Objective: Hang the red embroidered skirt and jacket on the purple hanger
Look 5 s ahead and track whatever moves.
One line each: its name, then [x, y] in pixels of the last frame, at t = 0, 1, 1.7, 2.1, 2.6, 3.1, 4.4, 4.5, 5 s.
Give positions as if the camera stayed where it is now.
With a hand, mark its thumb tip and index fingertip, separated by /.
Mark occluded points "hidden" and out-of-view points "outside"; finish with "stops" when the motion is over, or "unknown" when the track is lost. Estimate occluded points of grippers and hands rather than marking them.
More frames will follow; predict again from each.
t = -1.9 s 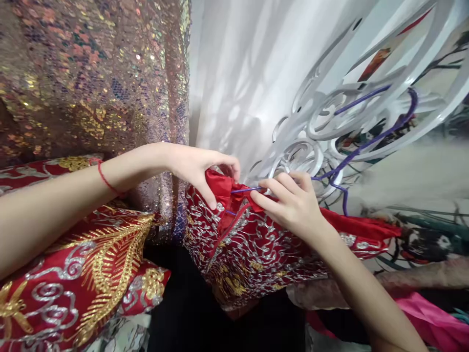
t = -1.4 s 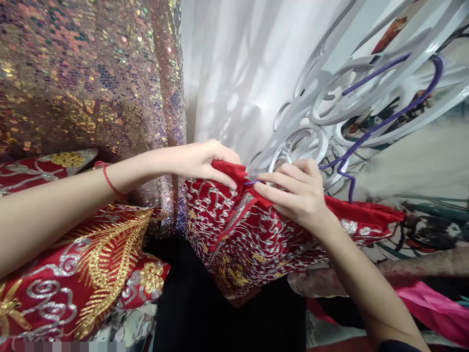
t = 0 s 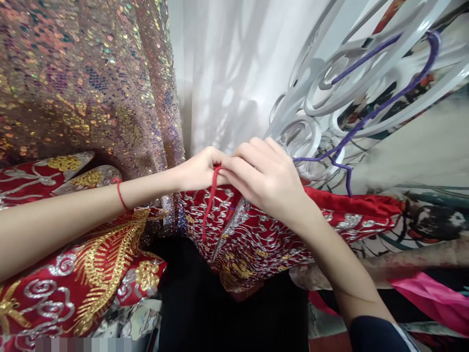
red embroidered skirt: [260, 237] [259, 228] [272, 221] [274, 224] [275, 221] [275, 222] [269, 225] [273, 230] [274, 227]
left hand: [241, 183]/[223, 188] [250, 184]/[240, 177] [248, 184]/[239, 178] [249, 183]/[238, 176] [249, 183]/[237, 176] [249, 184]/[238, 177] [242, 182]/[236, 180] stops
right hand: [226, 169]/[222, 170] [265, 177]/[258, 175] [214, 225]/[212, 231] [213, 229]/[213, 234] [212, 233]/[206, 239] [215, 233]/[211, 236] stops

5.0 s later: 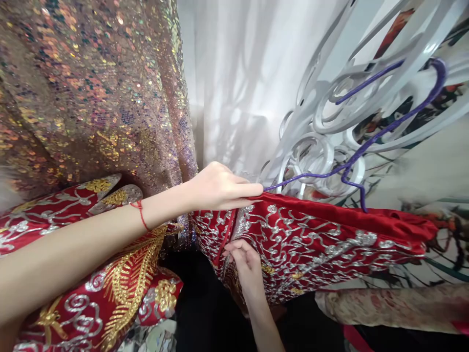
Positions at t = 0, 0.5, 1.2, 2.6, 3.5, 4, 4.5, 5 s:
red embroidered skirt: [293, 246] [291, 242] [290, 238] [306, 257] [326, 270] [326, 276] [334, 286] [344, 299]
left hand: [256, 199]/[248, 197] [260, 199]/[252, 194] [262, 198]/[245, 191] [255, 207]/[253, 178] [241, 274]/[243, 288] [242, 276]/[243, 286] [235, 279]/[232, 292] [248, 253]/[245, 255]
right hand: [230, 246]/[228, 251] [231, 251]/[230, 254] [231, 247]/[226, 254] [237, 243]/[230, 244] [265, 285]/[249, 281] [269, 256]/[257, 258] [262, 258]/[250, 259] [257, 252]/[246, 254]

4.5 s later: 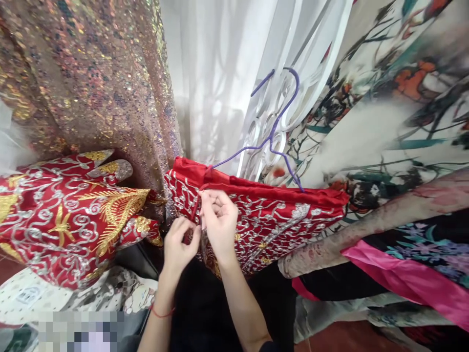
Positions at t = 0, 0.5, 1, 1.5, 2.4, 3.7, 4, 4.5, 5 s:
left hand: [198, 225]/[195, 234] [197, 192]/[197, 197] [192, 230]/[202, 237] [195, 229]/[192, 220] [212, 239]/[215, 240] [200, 219]/[197, 214] [207, 221]/[204, 220] [189, 220]/[201, 237] [191, 216]/[196, 222]
right hand: [204, 193]/[201, 199] [206, 196]/[202, 201] [209, 198]/[206, 204] [200, 208]/[198, 213] [206, 251]/[203, 253] [216, 251]/[209, 252] [218, 249]/[211, 249] [219, 250]/[211, 249] [221, 246]/[215, 245]

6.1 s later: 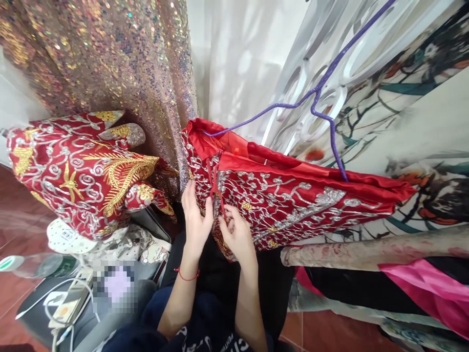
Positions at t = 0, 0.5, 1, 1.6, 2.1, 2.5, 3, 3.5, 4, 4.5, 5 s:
red embroidered skirt: [275, 200] [273, 199] [256, 198] [255, 207] [256, 204] [257, 208] [255, 208] [256, 206] [255, 206] [257, 199] [258, 201]
left hand: [211, 199]/[198, 183] [209, 194]/[212, 192] [178, 153]/[185, 157] [224, 145]/[223, 152] [206, 164]/[213, 170] [206, 159]/[209, 164] [228, 185]/[222, 183] [199, 143]/[196, 146] [185, 130]/[188, 131] [196, 133]/[202, 127] [204, 123]/[202, 121]
right hand: [222, 217]/[221, 207] [216, 194]/[208, 193] [293, 158]/[279, 165] [225, 146]/[219, 155] [241, 148]/[238, 167] [232, 170]/[222, 171] [221, 173]/[212, 172] [252, 150]/[246, 150] [268, 155]/[260, 154] [362, 187]/[371, 194] [389, 200]/[386, 203]

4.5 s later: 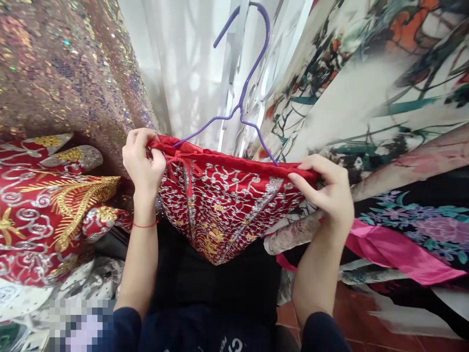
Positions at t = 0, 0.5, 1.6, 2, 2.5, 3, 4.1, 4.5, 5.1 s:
red embroidered skirt: [224, 200] [225, 204] [228, 188] [222, 193] [200, 230] [211, 231] stops
red and gold embroidered jacket: [48, 210] [48, 210] [48, 210] [48, 210] [48, 210] [8, 241] [22, 265] [102, 206] [128, 167]
left hand: [157, 150]/[161, 144] [163, 140]/[161, 138] [162, 131]/[160, 136] [153, 135]/[155, 135] [167, 183]/[157, 158] [151, 248]/[164, 232] [17, 320]/outside [45, 290]/[33, 313] [71, 179]/[78, 175]
right hand: [290, 175]/[297, 179] [305, 181]/[307, 184] [302, 168]/[303, 172] [299, 161]/[295, 162] [199, 191]/[197, 173] [42, 257]/[11, 255] unknown

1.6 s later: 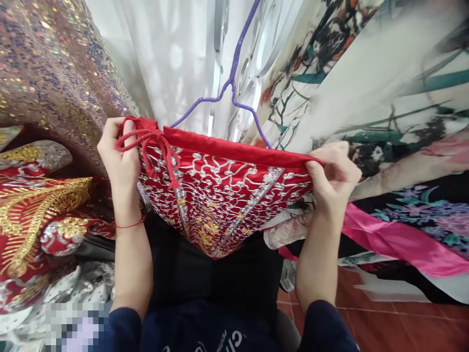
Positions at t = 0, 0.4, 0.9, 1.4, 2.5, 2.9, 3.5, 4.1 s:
red embroidered skirt: [220, 191] [219, 192] [213, 204] [233, 214] stops
red and gold embroidered jacket: [37, 220] [37, 220] [37, 220] [37, 216] [90, 211] [121, 193] [128, 162] [122, 178]
left hand: [133, 123]/[135, 128] [122, 127]/[128, 127] [146, 188]/[132, 157] [133, 264]/[150, 242] outside outside [7, 193]/[21, 186] unknown
right hand: [307, 163]/[306, 167] [304, 154]/[298, 155] [177, 206]/[175, 181] outside unknown

